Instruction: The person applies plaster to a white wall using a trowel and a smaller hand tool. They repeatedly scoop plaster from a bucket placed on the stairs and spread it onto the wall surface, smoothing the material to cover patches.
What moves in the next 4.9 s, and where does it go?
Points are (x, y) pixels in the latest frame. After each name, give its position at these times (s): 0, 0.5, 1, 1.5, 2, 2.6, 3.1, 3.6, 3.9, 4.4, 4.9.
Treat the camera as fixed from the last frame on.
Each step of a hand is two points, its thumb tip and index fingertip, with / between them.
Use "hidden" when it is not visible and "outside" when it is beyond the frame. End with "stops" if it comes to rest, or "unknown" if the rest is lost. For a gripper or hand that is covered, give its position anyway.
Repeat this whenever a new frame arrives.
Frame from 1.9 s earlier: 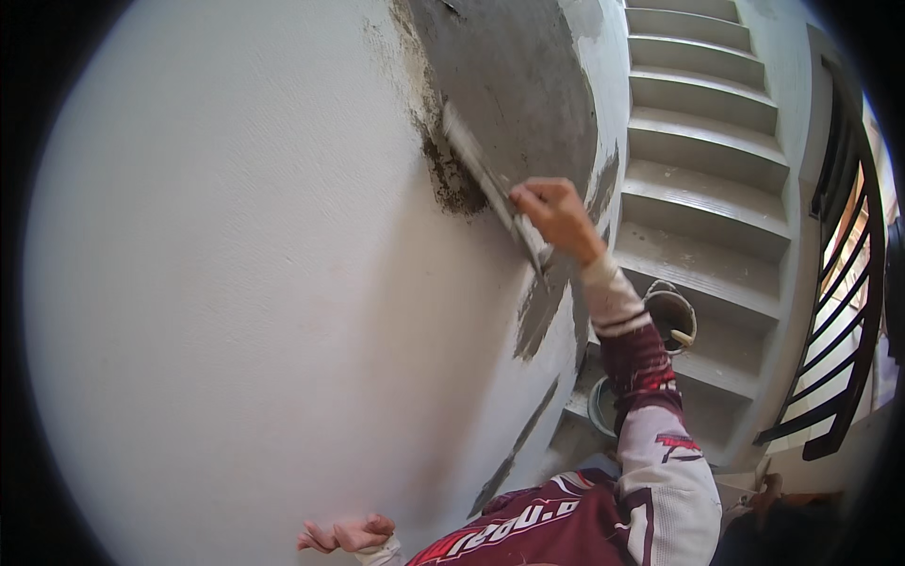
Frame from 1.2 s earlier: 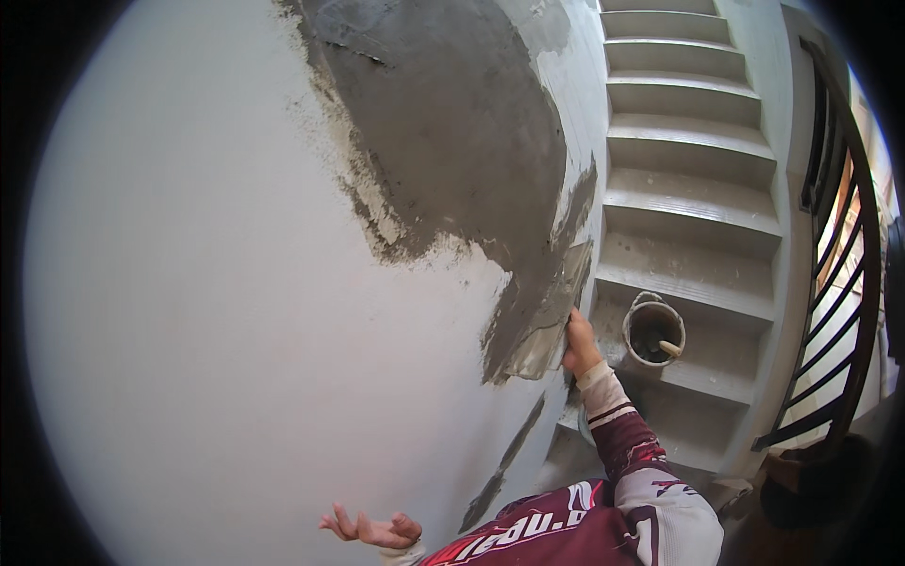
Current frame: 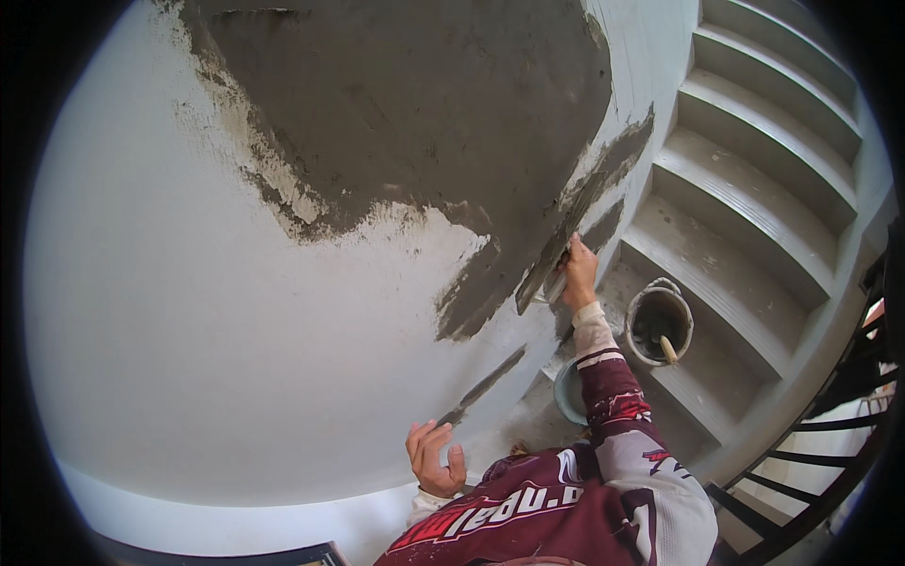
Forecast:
large rectangular plastering trowel: (549, 262) (520, 265) (391, 181) (288, 271) (517, 279) (529, 420) (491, 422) (502, 448) (514, 463) (550, 436) (579, 414)
left hand: (457, 444)/(449, 436) (435, 443)/(432, 436) (429, 429)/(427, 421) (465, 435)/(465, 423) (470, 431)/(478, 427) (521, 444)/(539, 441) (482, 424)/(504, 434) (491, 450)/(510, 460) (491, 489)/(493, 481) (532, 457)/(535, 448) (561, 422)/(564, 413)
right hand: (572, 232)/(561, 247) (550, 225)/(538, 239) (412, 163)/(422, 200) (312, 267)/(331, 281) (545, 270)/(520, 260) (539, 419)/(527, 421) (655, 378)/(666, 377) (602, 389)/(606, 389) (591, 397)/(594, 393) (601, 406)/(604, 400) (670, 350)/(674, 348)

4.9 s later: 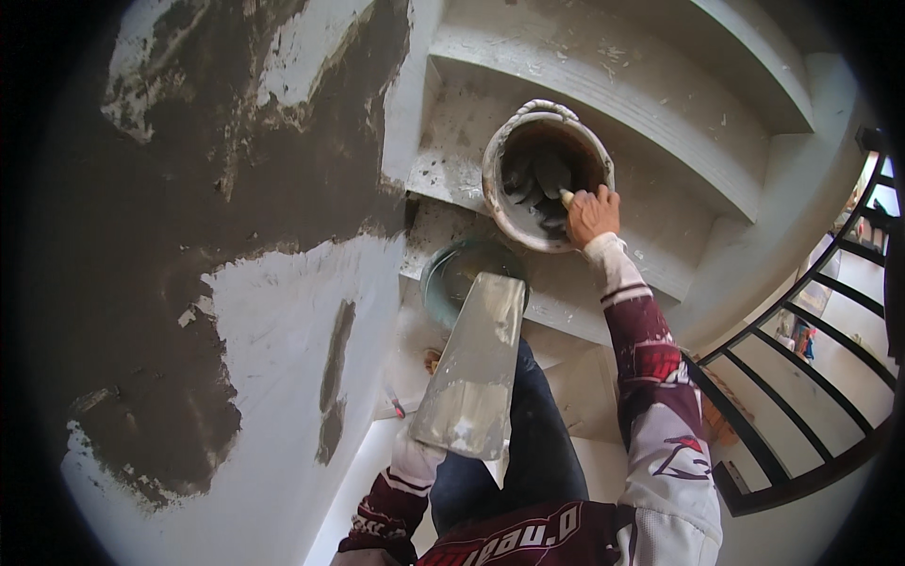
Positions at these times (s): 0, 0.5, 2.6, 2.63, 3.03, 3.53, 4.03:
large rectangular plastering trowel: (474, 368) (512, 254) (506, 239) (505, 238) (502, 249) (480, 283) (482, 288)
small pointed trowel with wooden handle: (566, 197) (571, 260) (608, 303) (616, 297) (556, 301) (580, 240) (522, 303)
left hand: (453, 398)/(452, 373) (511, 282)/(517, 258) (475, 234)/(505, 226) (473, 235)/(503, 228) (462, 256)/(490, 246) (438, 269)/(472, 262) (432, 273)/(466, 263)
right hand: (579, 208)/(584, 200) (584, 310)/(595, 275) (634, 328)/(616, 327) (628, 327)/(617, 321) (581, 349)/(588, 315) (594, 287)/(604, 265) (562, 332)/(558, 299)

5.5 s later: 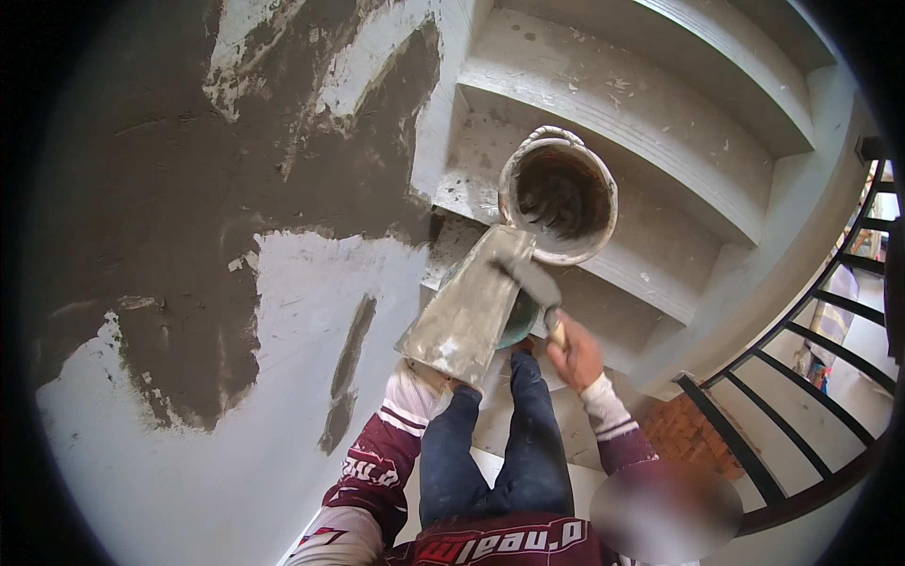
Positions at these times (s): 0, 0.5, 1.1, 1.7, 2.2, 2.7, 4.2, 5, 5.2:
large rectangular plastering trowel: (468, 307) (471, 314) (484, 294) (446, 385) (448, 408) (446, 403) (450, 318) (497, 279) (490, 271)
small pointed trowel with wooden handle: (546, 301) (565, 311) (582, 335) (577, 216) (576, 221) (554, 235) (569, 217) (563, 299) (569, 313)
left hand: (433, 304)/(465, 299) (434, 311)/(466, 306) (437, 300)/(470, 295) (415, 376)/(445, 370) (418, 412)/(446, 404) (420, 407)/(449, 401) (425, 338)/(451, 329) (465, 288)/(493, 278) (463, 284)/(492, 273)
right hand: (553, 345)/(560, 314) (597, 323)/(570, 337) (574, 370)/(585, 343) (578, 229)/(586, 228) (588, 225)/(592, 232) (566, 241)/(579, 248) (574, 230)/(584, 230) (573, 341)/(583, 310) (583, 368)/(591, 342)

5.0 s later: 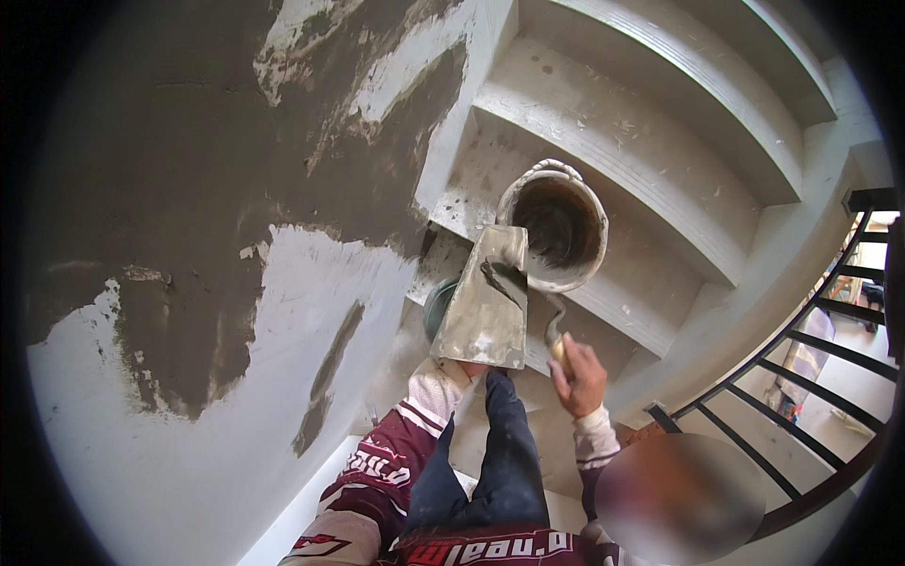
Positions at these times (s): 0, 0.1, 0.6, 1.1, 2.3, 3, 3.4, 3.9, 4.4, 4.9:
large rectangular plastering trowel: (486, 299) (481, 290) (429, 336) (331, 406) hidden hidden hidden hidden hidden hidden
small pointed trowel with wooden handle: (553, 323) (556, 336) (552, 243) hidden (572, 289) stops
left hand: (455, 304)/(483, 297) (454, 301)/(483, 292) (386, 336)/(423, 319) (302, 429)/(341, 438) unknown
right hand: (556, 363)/(569, 334) (563, 389)/(574, 365) (538, 264)/(554, 243) (377, 385)/(351, 387) unknown

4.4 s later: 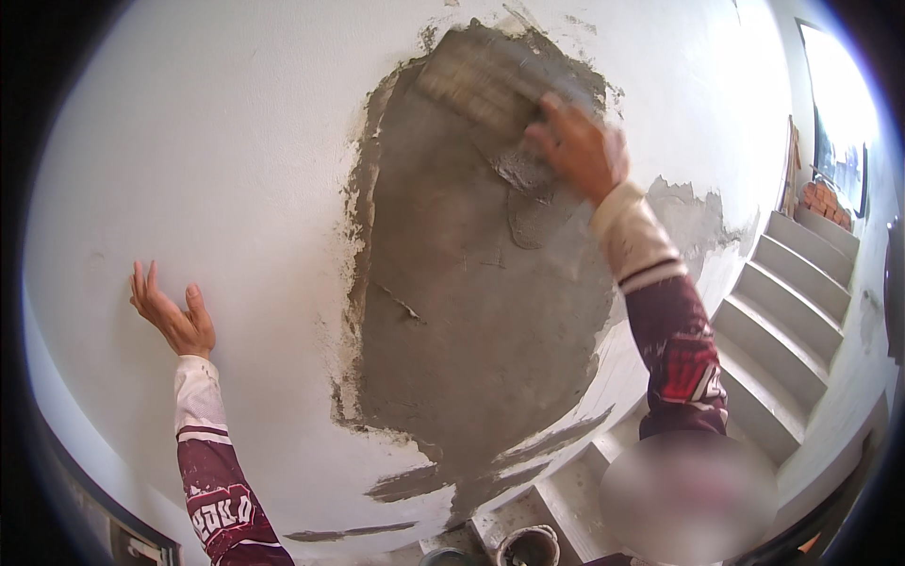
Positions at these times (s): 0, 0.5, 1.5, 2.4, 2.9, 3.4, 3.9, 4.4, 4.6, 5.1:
large rectangular plastering trowel: (502, 102) (508, 160) (517, 100) (414, 184) (448, 119) (552, 81) (437, 250) (500, 81) (497, 72) (481, 366)
right hand: (536, 129)/(546, 104) (542, 178)/(547, 158) (533, 110)/(546, 100) (440, 193)/(455, 170) (465, 131)/(486, 103) (554, 67)/(564, 76) (469, 266)/(477, 236) (535, 82)/(540, 81) (489, 40)/(494, 52) (493, 360)/(501, 347)

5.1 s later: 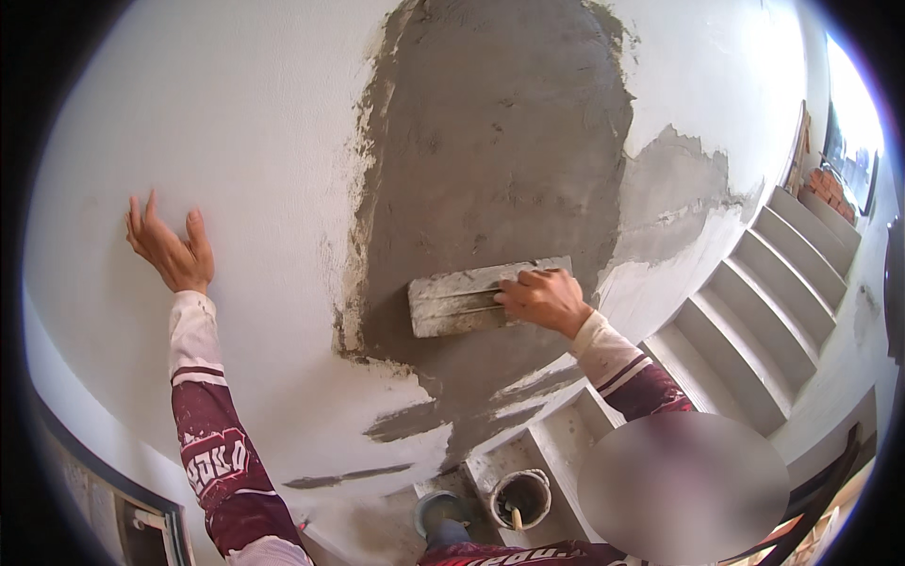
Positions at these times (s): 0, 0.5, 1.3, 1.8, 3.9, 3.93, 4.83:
large rectangular plastering trowel: (488, 297) (535, 126) (562, 75) (483, 273) (600, 110) (553, 120) (452, 331)
right hand: (501, 291)/(509, 278) (570, 141)/(570, 135) (568, 52)/(574, 46) (491, 285)/(496, 257) (586, 78)/(588, 70) (571, 110)/(574, 98) (460, 341)/(470, 321)

